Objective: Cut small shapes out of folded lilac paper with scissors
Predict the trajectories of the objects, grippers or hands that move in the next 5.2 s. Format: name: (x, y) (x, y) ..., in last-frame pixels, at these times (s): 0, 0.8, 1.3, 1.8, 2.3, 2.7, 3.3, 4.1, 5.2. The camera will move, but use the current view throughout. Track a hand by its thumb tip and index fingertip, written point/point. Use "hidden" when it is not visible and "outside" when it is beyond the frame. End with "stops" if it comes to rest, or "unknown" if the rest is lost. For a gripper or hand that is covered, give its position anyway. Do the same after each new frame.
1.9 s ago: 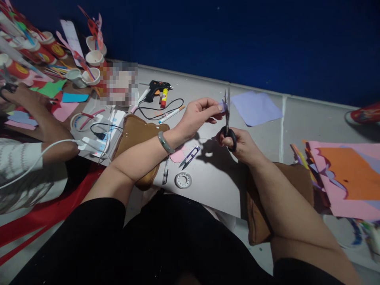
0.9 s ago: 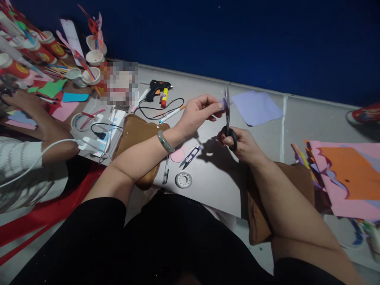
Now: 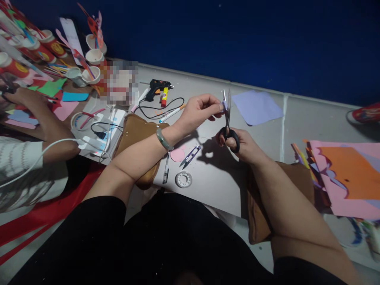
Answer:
left hand: (225, 103)/(219, 109) (227, 106)/(218, 110) (227, 105)/(219, 109) (224, 104)/(219, 109) (226, 106)/(219, 111) (226, 107)/(219, 111) (226, 110)/(220, 113) (240, 113)/(221, 116) (231, 110)/(220, 115)

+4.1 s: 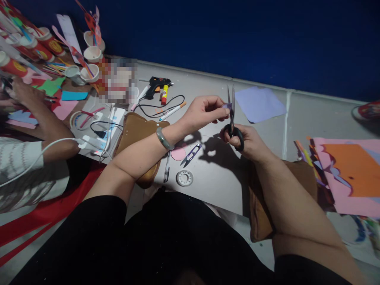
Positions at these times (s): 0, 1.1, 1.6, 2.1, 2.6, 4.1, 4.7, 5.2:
left hand: (242, 110)/(223, 113) (233, 107)/(221, 112) (231, 110)/(223, 114) (228, 111)/(223, 114) (231, 107)/(222, 113) (230, 109)/(222, 113) (231, 106)/(220, 112) (232, 105)/(222, 112)

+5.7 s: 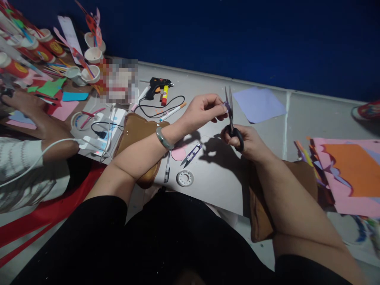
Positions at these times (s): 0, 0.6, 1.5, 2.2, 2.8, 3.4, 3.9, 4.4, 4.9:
black-handled scissors: (231, 123) (231, 123) (231, 123) (231, 122) (236, 122) (230, 126) (235, 123) (231, 118) (249, 109)
small folded lilac paper piece: (227, 105) (226, 105) (225, 105) (224, 103) (214, 103) (204, 115) (204, 115) (199, 124) (200, 128)
left hand: (231, 106)/(220, 112) (230, 104)/(219, 109) (230, 103)/(217, 109) (231, 99)/(219, 107) (213, 102)/(209, 105) (201, 115)/(200, 117) (203, 117)/(199, 117) (196, 125)/(201, 121) (207, 179)/(230, 180)
right hand: (225, 140)/(230, 141) (223, 139)/(230, 140) (222, 138)/(229, 140) (223, 137)/(228, 139) (235, 133)/(232, 142) (231, 138)/(229, 143) (219, 135)/(230, 134) (217, 130)/(229, 131) (229, 116)/(240, 123)

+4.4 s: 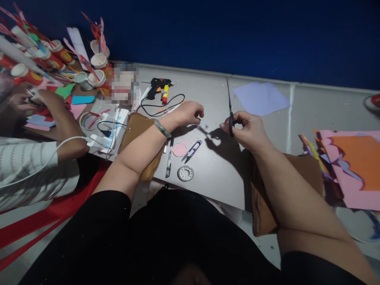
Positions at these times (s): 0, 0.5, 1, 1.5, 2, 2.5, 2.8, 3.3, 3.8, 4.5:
black-handled scissors: (230, 113) (248, 103) (240, 106) (225, 114) (223, 114) (230, 111) (228, 111) (228, 112) (228, 112) (237, 108)
small folded lilac paper piece: (199, 120) (199, 124) (199, 124) (199, 124) (199, 124) (199, 122) (200, 121) (199, 121) (203, 120) (225, 119)
left hand: (197, 122)/(201, 118) (206, 172)/(229, 173) (200, 135)/(209, 142) (192, 120)/(193, 114) (193, 119)/(194, 121) (194, 119)/(195, 120) (195, 119)/(195, 121) (193, 120)/(196, 120) (199, 120)/(200, 122) (228, 124)/(226, 113)
right hand: (217, 125)/(229, 126) (228, 111)/(239, 117) (222, 115)/(234, 120) (207, 128)/(211, 122) (209, 123)/(214, 127) (214, 120)/(222, 122) (213, 121)/(221, 124) (214, 122)/(220, 124) (214, 122)/(220, 124) (218, 120)/(227, 122)

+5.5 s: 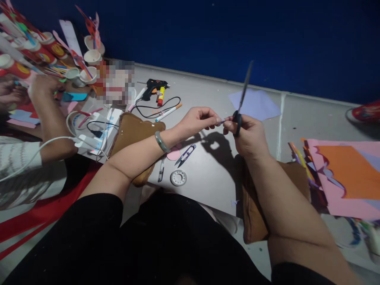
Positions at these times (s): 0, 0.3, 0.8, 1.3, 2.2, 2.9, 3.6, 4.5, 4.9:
black-handled scissors: (240, 109) (236, 110) (277, 119) (279, 113) (231, 114) (234, 112) (233, 116) (238, 113) (239, 112)
small folded lilac paper piece: (221, 122) (222, 123) (217, 115) (216, 112) (220, 124) (223, 123) (220, 104) (220, 127) (223, 124)
left hand: (229, 119)/(217, 123) (231, 118)/(219, 123) (219, 112)/(212, 115) (217, 112)/(211, 113) (220, 123)/(216, 122) (230, 124)/(223, 115) (225, 104)/(214, 108) (221, 130)/(216, 128) (226, 126)/(219, 125)
right hand: (220, 120)/(228, 122) (216, 121)/(226, 126) (282, 93)/(266, 114) (293, 85)/(275, 109) (213, 123)/(222, 127) (218, 120)/(225, 127) (216, 129)/(221, 129) (217, 127)/(225, 128) (218, 125)/(227, 127)

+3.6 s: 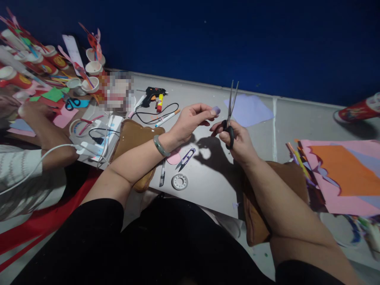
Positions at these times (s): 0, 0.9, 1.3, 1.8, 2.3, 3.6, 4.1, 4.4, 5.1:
black-handled scissors: (229, 120) (234, 118) (234, 117) (227, 123) (222, 127) stops
small folded lilac paper piece: (216, 110) (217, 131) (221, 128) (218, 110) (218, 111) (218, 111) stops
left hand: (220, 110)/(211, 113) (219, 133)/(214, 132) (223, 130)/(216, 129) (223, 108)/(211, 117) (223, 109)/(211, 117) (226, 107)/(212, 117) (224, 107)/(213, 116) (224, 106)/(212, 115) (223, 104)/(210, 113)
right hand: (214, 133)/(219, 132) (214, 131)/(222, 132) (215, 129)/(224, 131) (215, 137)/(213, 134) (208, 139)/(213, 139) (208, 136)/(214, 140) stops

